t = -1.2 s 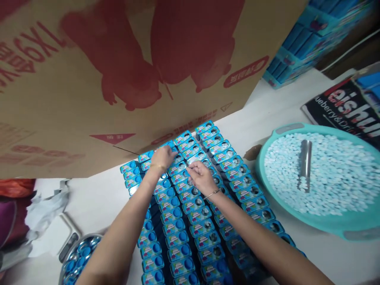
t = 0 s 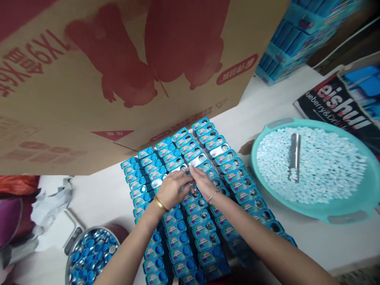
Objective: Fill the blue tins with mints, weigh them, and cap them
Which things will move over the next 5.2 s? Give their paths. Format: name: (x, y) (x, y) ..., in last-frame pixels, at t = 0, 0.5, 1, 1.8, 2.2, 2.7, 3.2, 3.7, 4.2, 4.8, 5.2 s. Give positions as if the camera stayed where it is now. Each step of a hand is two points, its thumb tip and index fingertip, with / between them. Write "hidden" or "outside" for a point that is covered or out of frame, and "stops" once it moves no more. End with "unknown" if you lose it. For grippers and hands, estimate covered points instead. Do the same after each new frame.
handful of blue metal caps: (194, 189) (198, 202) (199, 190) (200, 193) (202, 194) (205, 195) (206, 201) (211, 196) (208, 204) (214, 208) (217, 211)
left hand: (191, 187)/(196, 184) (191, 196)/(194, 196) (180, 161)/(173, 164) (196, 191)/(195, 184) (189, 176)/(186, 177) (184, 168)/(179, 172) (198, 184)/(196, 177) (188, 174)/(184, 176) (197, 185)/(194, 182) (191, 183)/(189, 182) (195, 184)/(188, 188)
right hand: (189, 166)/(185, 172) (187, 176)/(181, 189) (196, 177)/(192, 182) (194, 175)/(187, 175) (199, 173)/(194, 182) (200, 181)/(198, 186) (201, 181)/(200, 190) (212, 181)/(204, 189) (209, 186)/(202, 190) (213, 189)/(205, 192) (222, 184)/(209, 190)

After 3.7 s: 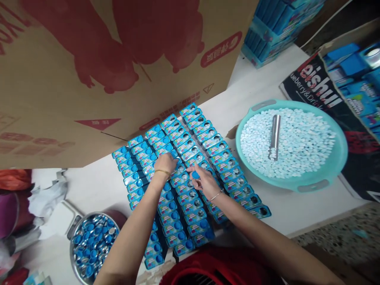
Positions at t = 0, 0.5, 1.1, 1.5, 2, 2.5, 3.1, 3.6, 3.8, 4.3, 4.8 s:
handful of blue metal caps: (195, 177) (193, 184) (197, 187) (201, 189) hidden hidden hidden hidden hidden hidden hidden
handful of blue metal caps: hidden hidden hidden hidden hidden hidden hidden hidden (99, 256) (113, 264) outside
left hand: (176, 160)/(173, 162) (184, 169)/(181, 166) (179, 167)/(178, 167) (182, 168)/(177, 172) (185, 180)/(186, 182) (190, 178)/(181, 179) outside outside outside (101, 284)/(99, 273) outside
right hand: (195, 163)/(189, 171) (192, 167)/(188, 173) (196, 170)/(190, 174) (205, 165)/(194, 171) (205, 172)/(194, 170) (201, 189)/(198, 180) outside/(91, 274) (106, 276)/(102, 275) (92, 264)/(95, 259) (102, 258)/(104, 260) (93, 280)/(94, 277)

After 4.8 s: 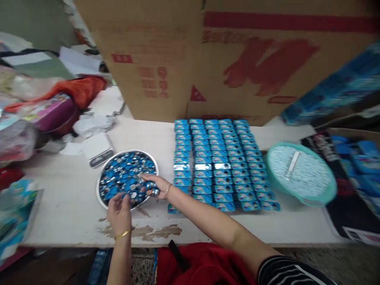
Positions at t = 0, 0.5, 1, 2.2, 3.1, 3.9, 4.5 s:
handful of blue metal caps: (151, 190) (274, 200) (274, 180) (270, 192) (268, 199) (274, 211) (288, 212)
left hand: (129, 194)/(125, 194) (226, 168)/(224, 169) (231, 159)/(225, 158) (231, 166)/(228, 166) (240, 175)/(237, 177) (269, 202)/(264, 201) (237, 181)/(232, 182)
right hand: (144, 177)/(142, 177) (267, 184)/(260, 184) (271, 169)/(264, 169) (267, 178)/(257, 180) (263, 181)/(253, 187) (263, 185)/(261, 203) (280, 198)/(269, 196)

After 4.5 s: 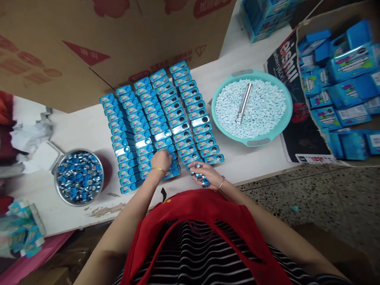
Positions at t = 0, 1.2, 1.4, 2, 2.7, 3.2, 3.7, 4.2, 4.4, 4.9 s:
handful of blue metal caps: (200, 178) (221, 169) (219, 171) (226, 171) (239, 174) (230, 177) (220, 182) (228, 174) (226, 170) (232, 165)
left hand: (171, 155)/(169, 157) (200, 160)/(197, 163) (201, 160)/(195, 161) (223, 165)/(223, 166) (221, 153)/(214, 151) (227, 165)/(225, 165) (216, 144)/(208, 143) (223, 171)/(222, 169) (220, 158)/(219, 159) (213, 136)/(207, 135)
right hand: (191, 169)/(190, 166) (215, 169)/(215, 159) (213, 170)/(215, 155) (220, 172)/(223, 158) (240, 162)/(233, 163) (231, 160)/(225, 163) (215, 172)/(212, 175) (226, 162)/(222, 162) (225, 158)/(221, 161) (233, 154)/(227, 155)

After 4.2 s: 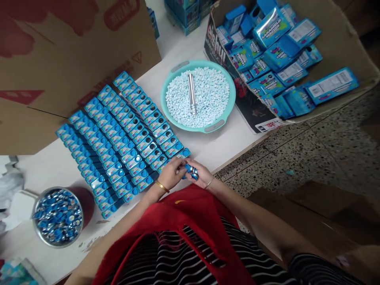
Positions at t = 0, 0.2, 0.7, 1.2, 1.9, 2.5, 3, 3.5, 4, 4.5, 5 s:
handful of blue metal caps: (192, 172) (187, 168) (192, 162) (207, 172) (196, 173) (179, 173) (172, 173) (173, 170) (170, 166) (173, 159) (177, 156)
left hand: (186, 170)/(186, 168) (179, 158)/(178, 160) (173, 138)/(168, 139) (187, 174)/(189, 175) (162, 161)/(160, 162) (171, 167)/(172, 162) (166, 167)/(168, 165) (152, 154)/(154, 153) (156, 153)/(150, 154) (164, 138)/(163, 141) (166, 134)/(161, 135)
right hand: (186, 161)/(184, 162) (182, 158)/(182, 161) (190, 151)/(186, 153) (203, 161)/(200, 164) (193, 162)/(189, 164) (175, 159)/(172, 160) (166, 159)/(164, 166) (167, 156)/(165, 160) (165, 152)/(165, 154) (169, 146)/(168, 149) (173, 141)/(173, 141)

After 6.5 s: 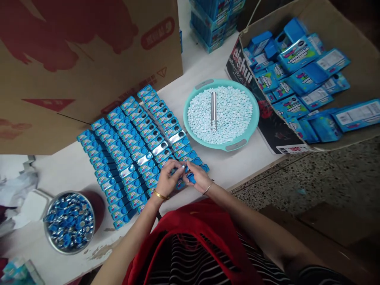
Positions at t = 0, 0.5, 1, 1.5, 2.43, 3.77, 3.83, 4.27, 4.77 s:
handful of blue metal caps: (190, 176) (191, 175) (188, 173) (185, 171) (181, 167) hidden hidden hidden hidden
left hand: (182, 167)/(181, 171) (171, 165)/(173, 163) (170, 158)/(156, 143) (178, 165)/(181, 159) (173, 156)/(172, 153) (176, 148)/(178, 150) (175, 142)/(176, 143) (180, 133)/(174, 133) (148, 174)/(144, 169)
right hand: (186, 159)/(181, 164) (186, 160)/(181, 162) (175, 169)/(172, 157) (177, 158)/(175, 152) (178, 151)/(174, 155) unknown

